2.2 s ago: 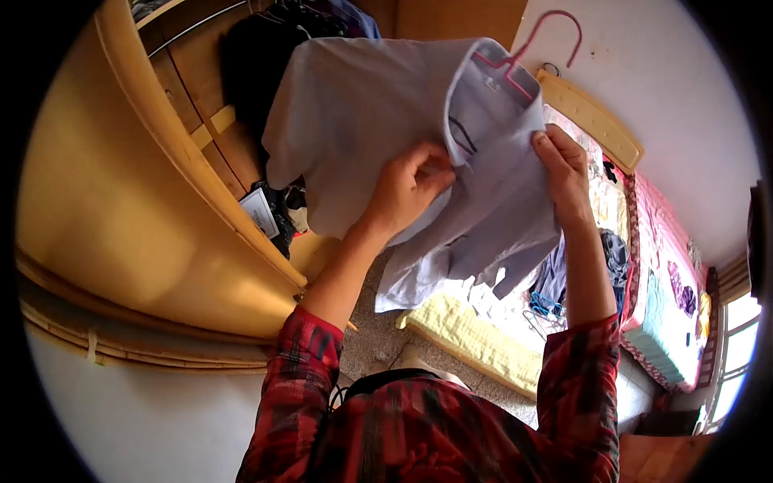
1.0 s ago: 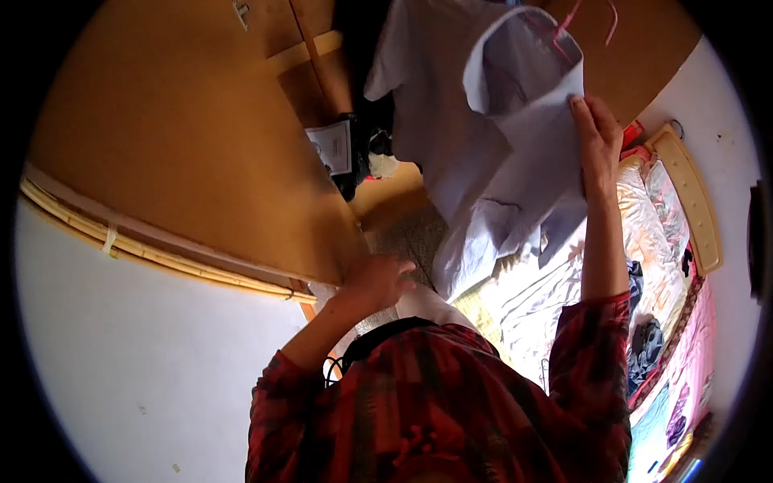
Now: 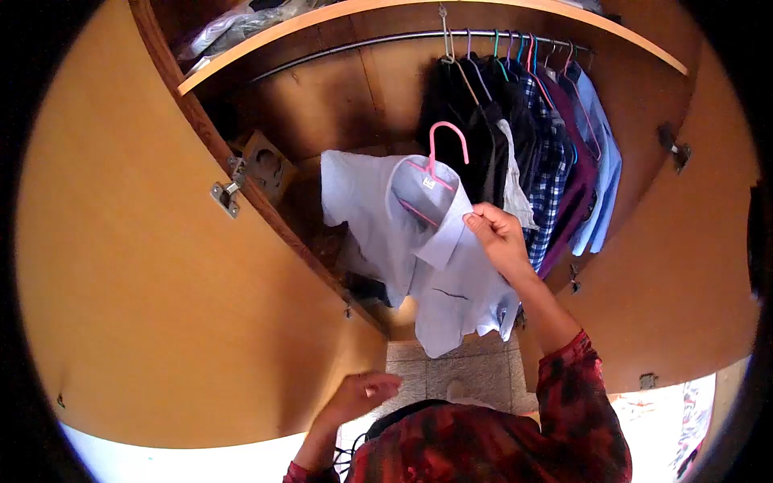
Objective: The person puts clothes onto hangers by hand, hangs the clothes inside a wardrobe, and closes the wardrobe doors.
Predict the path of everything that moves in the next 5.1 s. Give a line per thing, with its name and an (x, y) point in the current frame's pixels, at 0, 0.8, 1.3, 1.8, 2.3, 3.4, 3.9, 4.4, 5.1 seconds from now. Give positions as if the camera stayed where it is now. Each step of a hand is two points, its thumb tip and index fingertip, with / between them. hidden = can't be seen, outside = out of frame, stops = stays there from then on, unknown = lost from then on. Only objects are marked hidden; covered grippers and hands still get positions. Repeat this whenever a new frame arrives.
light blue shirt with pink hanger: (429, 248) (438, 210) (428, 160) (441, 154) (438, 170) (440, 164) (441, 158) (446, 160) (440, 164)
left hand: (392, 393)/(399, 380) (419, 174)/(423, 176) (386, 127)/(394, 123) (404, 128)/(404, 122) (403, 133)/(401, 123) (419, 122)/(422, 120) (417, 114)/(421, 114) stops
right hand: (466, 217)/(465, 221) (453, 140)/(451, 149) (420, 83)/(423, 84) (460, 89)/(458, 91) (444, 96)/(435, 84) (424, 117)/(421, 111) (430, 119)/(425, 115) (431, 115)/(432, 110) (424, 120)/(422, 115)

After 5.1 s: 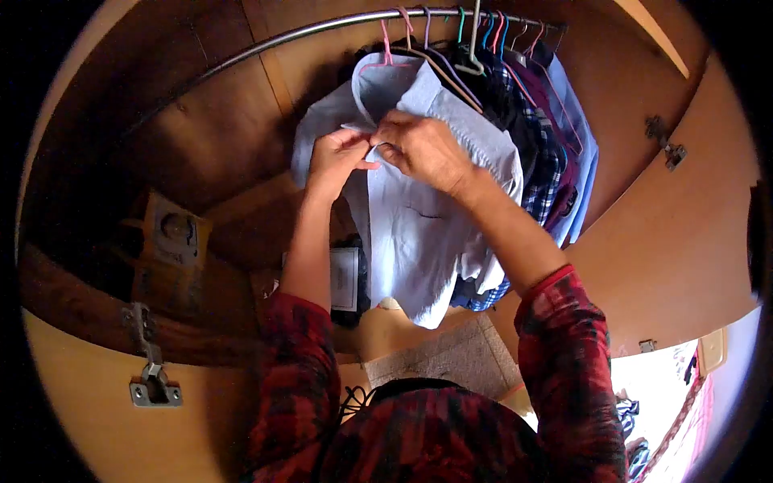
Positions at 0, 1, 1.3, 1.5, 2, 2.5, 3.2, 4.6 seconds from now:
light blue shirt with pink hanger: (417, 205) (420, 192) (422, 195) (422, 196) (421, 199) (421, 199) (432, 179) hidden
left hand: (369, 137)/(375, 136) (378, 138)/(381, 130) (375, 140)/(378, 131) (377, 141)/(382, 132) (383, 137)/(380, 131) (378, 142)/(382, 132) (358, 129)/(358, 123) (596, 437)/(597, 438)
right hand: (385, 148)/(380, 140) (394, 133)/(394, 129) (394, 133)/(392, 128) (399, 135)/(398, 134) (392, 133)/(394, 130) (395, 140)/(390, 135) (434, 244)/(435, 223) (510, 467)/(507, 465)

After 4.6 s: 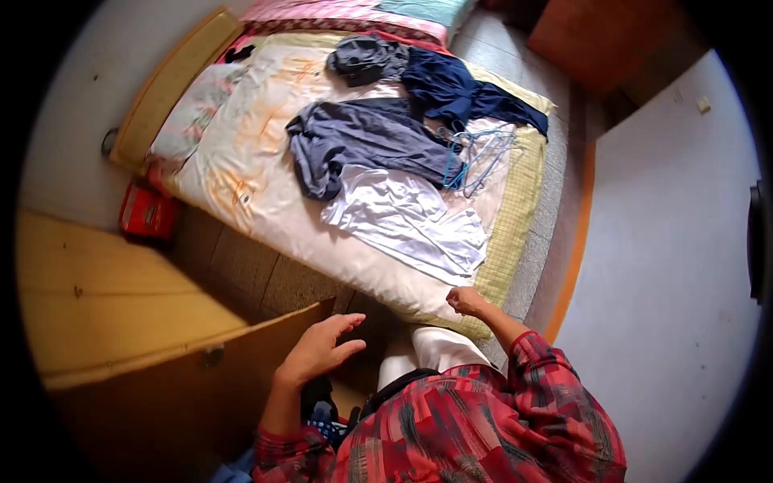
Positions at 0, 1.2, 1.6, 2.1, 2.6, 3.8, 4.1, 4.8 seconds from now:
white polo shirt: (405, 221) (405, 221) (405, 221) (405, 221) (405, 221) (418, 220) (454, 232) (392, 328)
blue hanger: (489, 161) (489, 161) (487, 156) (437, 121) (376, 290) (335, 311) (346, 321) (338, 364)
left hand: (363, 346)/(361, 318) (382, 266)/(379, 258) (378, 267)/(375, 259) (369, 255)/(366, 245) (380, 261)/(378, 260) (325, 329)/(320, 318) (328, 349)/(325, 337) (327, 414)/(325, 403)
right hand: (449, 300)/(448, 301) (444, 162)/(450, 162) (462, 150)/(469, 147) (450, 147)/(449, 143) (386, 258)/(388, 265) (430, 176)/(421, 186) (478, 205)/(475, 200) (361, 361)/(362, 349)

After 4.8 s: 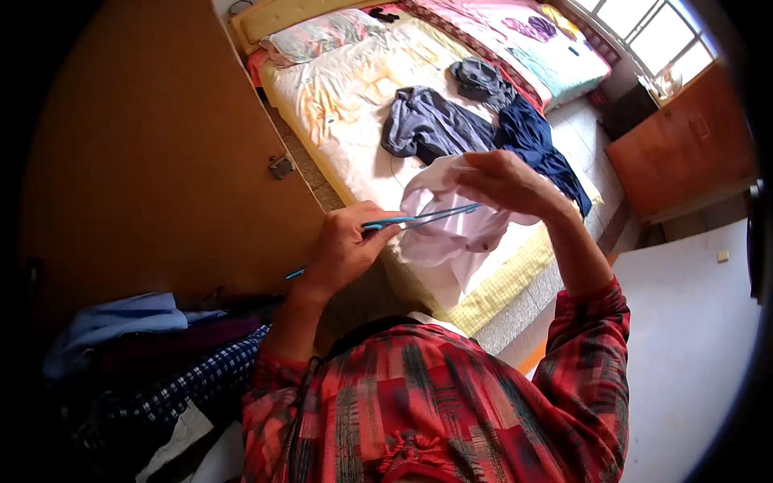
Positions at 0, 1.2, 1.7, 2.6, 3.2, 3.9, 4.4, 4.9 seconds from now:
white polo shirt: (449, 223) (454, 206) (411, 221) (423, 190) (432, 207) (328, 227) (317, 262) (304, 247)
blue hanger: (399, 222) (417, 266) (433, 192) (512, 145) (512, 166) (262, 184) (254, 264) (208, 218)
left hand: (395, 226)/(401, 214) (422, 208)/(413, 188) (304, 185)/(321, 176) (390, 288)/(397, 253) (403, 184)/(390, 176) (168, 266)/(170, 283) (172, 306)/(168, 312) (166, 305)/(161, 295)
right hand: (463, 183)/(461, 184) (530, 120)/(521, 129) (529, 156)/(525, 162) (522, 125)/(519, 114) (489, 123)/(488, 114) (472, 153)/(453, 135) (429, 219)/(420, 233) (458, 148)/(463, 111)

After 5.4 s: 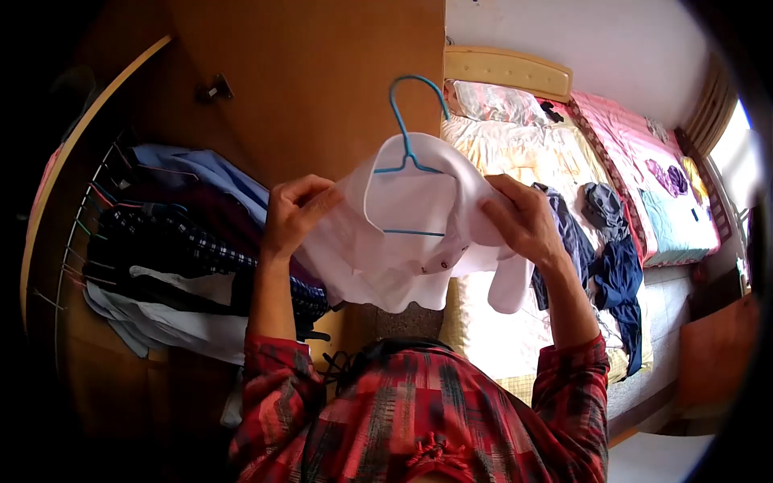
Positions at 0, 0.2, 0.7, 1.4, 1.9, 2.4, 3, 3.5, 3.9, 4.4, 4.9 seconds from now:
white polo shirt: (405, 235) (417, 241) (446, 265) (443, 257) (438, 240) (422, 250) (406, 236) (398, 217) (399, 223) (398, 240) (375, 244)
blue hanger: (411, 167) (429, 184) (431, 204) (463, 200) (474, 188) (430, 179) (417, 158) (393, 140) (457, 131) (463, 145) (439, 157)
left hand: (340, 191)/(337, 196) (360, 198)/(353, 202) (393, 191)/(391, 181) (392, 238)/(398, 228) (359, 211)/(344, 207) (385, 207)/(381, 182) (378, 176)/(373, 158) (357, 163)/(357, 153) (313, 190)/(312, 166) (306, 200)/(302, 173) (280, 184)/(280, 177)
right hand: (487, 200)/(481, 191) (468, 203)/(468, 197) (476, 210)/(476, 216) (509, 199)/(506, 216) (511, 189)/(507, 198) (486, 181)/(486, 179) (421, 205)/(433, 201) (479, 166)/(480, 143) (505, 178)/(495, 173) (502, 177)/(493, 166) (502, 192)/(492, 183)

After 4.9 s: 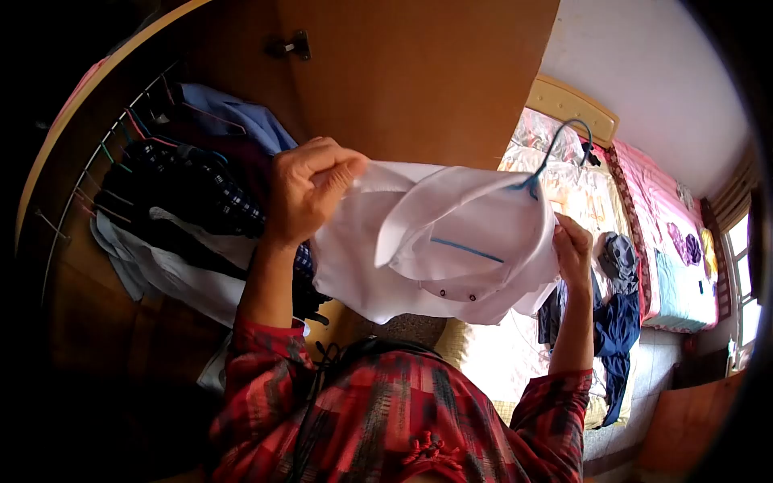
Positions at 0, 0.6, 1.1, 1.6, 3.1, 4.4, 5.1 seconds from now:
white polo shirt: (435, 248) (458, 241) (383, 250) (308, 337) (130, 287) hidden hidden
blue hanger: (529, 185) (529, 167) (425, 152) (263, 301) (68, 224) hidden hidden
left hand: (365, 163)/(365, 157) (383, 188)/(406, 157) (302, 201)/(300, 199) (213, 358)/(213, 354) (160, 339)/(159, 332) (435, 307)/(447, 295) (496, 279)/(500, 279)
right hand: (553, 227)/(546, 216) (561, 213)/(554, 200) (475, 183)/(463, 180) (399, 260)/(390, 259) (112, 238)/(121, 241) (477, 347)/(474, 351) (515, 336)/(511, 335)

